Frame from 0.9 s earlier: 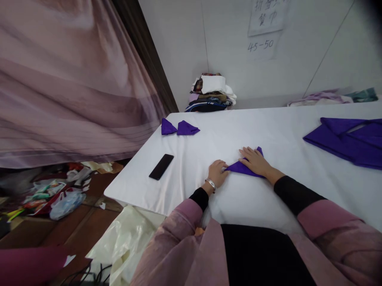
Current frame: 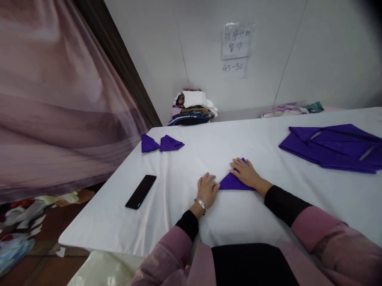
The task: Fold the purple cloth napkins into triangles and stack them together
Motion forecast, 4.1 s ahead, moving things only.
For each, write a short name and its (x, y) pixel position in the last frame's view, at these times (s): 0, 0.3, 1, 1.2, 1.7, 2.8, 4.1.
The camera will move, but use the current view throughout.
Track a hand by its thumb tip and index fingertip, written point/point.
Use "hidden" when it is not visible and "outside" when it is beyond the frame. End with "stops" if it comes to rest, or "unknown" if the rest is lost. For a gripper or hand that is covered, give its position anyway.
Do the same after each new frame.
purple cloth napkin: (235, 181) (236, 181) (239, 180) (241, 181) (242, 177) (242, 178) (240, 174)
left hand: (218, 185)/(219, 189) (217, 184)/(218, 188) (237, 184)/(235, 172) (245, 193)/(238, 175) (247, 193)/(237, 175) (246, 193)/(236, 175) (230, 172)/(229, 171)
right hand: (231, 171)/(230, 165) (230, 171)/(229, 165) (232, 171)/(229, 164) (234, 169)/(230, 161) (244, 156)/(246, 151) (243, 159)/(244, 161) (246, 153)/(243, 148)

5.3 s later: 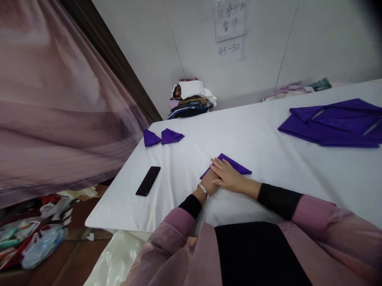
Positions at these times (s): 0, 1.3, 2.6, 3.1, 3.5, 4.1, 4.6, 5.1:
purple cloth napkin: (230, 164) (222, 168) (226, 165) (230, 165) (229, 164) (227, 163) (229, 166) (229, 166)
left hand: (224, 178)/(228, 171) (200, 185)/(199, 177) (230, 167)/(225, 156) (229, 167)/(224, 155) (226, 169)/(228, 159) (229, 167)/(225, 155) (221, 162)/(226, 159) (222, 161)/(220, 153)
right hand: (212, 182)/(209, 166) (234, 184)/(231, 166) (235, 184)/(232, 164) (250, 188)/(246, 167) (220, 178)/(219, 155) (233, 184)/(230, 162) (241, 187)/(238, 165) (248, 189)/(245, 167)

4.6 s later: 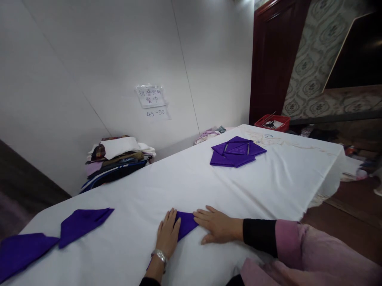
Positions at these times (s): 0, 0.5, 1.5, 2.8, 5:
purple cloth napkin: (184, 224) (185, 224) (184, 225) (174, 232) (172, 232)
left hand: (175, 224)/(180, 215) (176, 222)/(172, 211) (177, 223)/(174, 211) (150, 252)/(152, 236) unknown

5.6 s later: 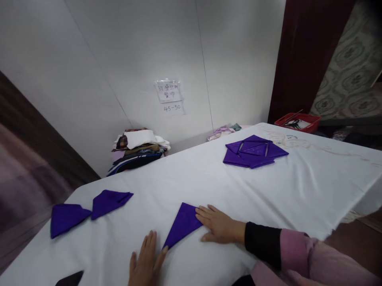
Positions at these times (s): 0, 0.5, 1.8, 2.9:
purple cloth napkin: (184, 222) (185, 222) (185, 222) (196, 233)
left hand: (157, 254)/(162, 237) (179, 249)/(173, 229) (175, 228)/(171, 221) (193, 230)/(190, 230)
right hand: (203, 243)/(195, 215) (203, 244)/(195, 215) (203, 244)/(195, 217) (200, 227)/(190, 204)

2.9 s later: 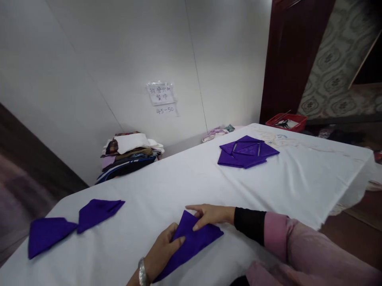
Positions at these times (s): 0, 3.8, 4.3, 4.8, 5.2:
purple cloth napkin: (191, 240) (272, 147) (272, 147) hidden hidden
left hand: (188, 237)/(185, 237) (209, 216)/(210, 219) (165, 226)/(166, 226) (122, 231)/(124, 227) (109, 224)/(106, 215)
right hand: (195, 234)/(185, 209) (268, 161)/(265, 158) (215, 228)/(207, 227) (177, 270)/(164, 267) (183, 268)/(165, 267)

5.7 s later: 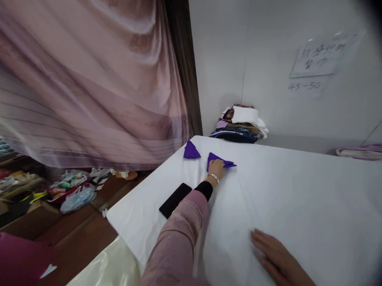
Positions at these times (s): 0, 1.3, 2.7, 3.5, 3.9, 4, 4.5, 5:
purple cloth napkin: (218, 162) (254, 247) outside outside outside outside hidden outside
left hand: (224, 167)/(226, 167) (263, 257)/(254, 247) outside (263, 246)/(266, 221) (244, 198)/(247, 200) (240, 181)/(245, 180) (248, 91)/(252, 92) outside
right hand: (263, 260)/(254, 238) (276, 259)/(270, 225) (334, 278)/(306, 264) outside outside outside unknown

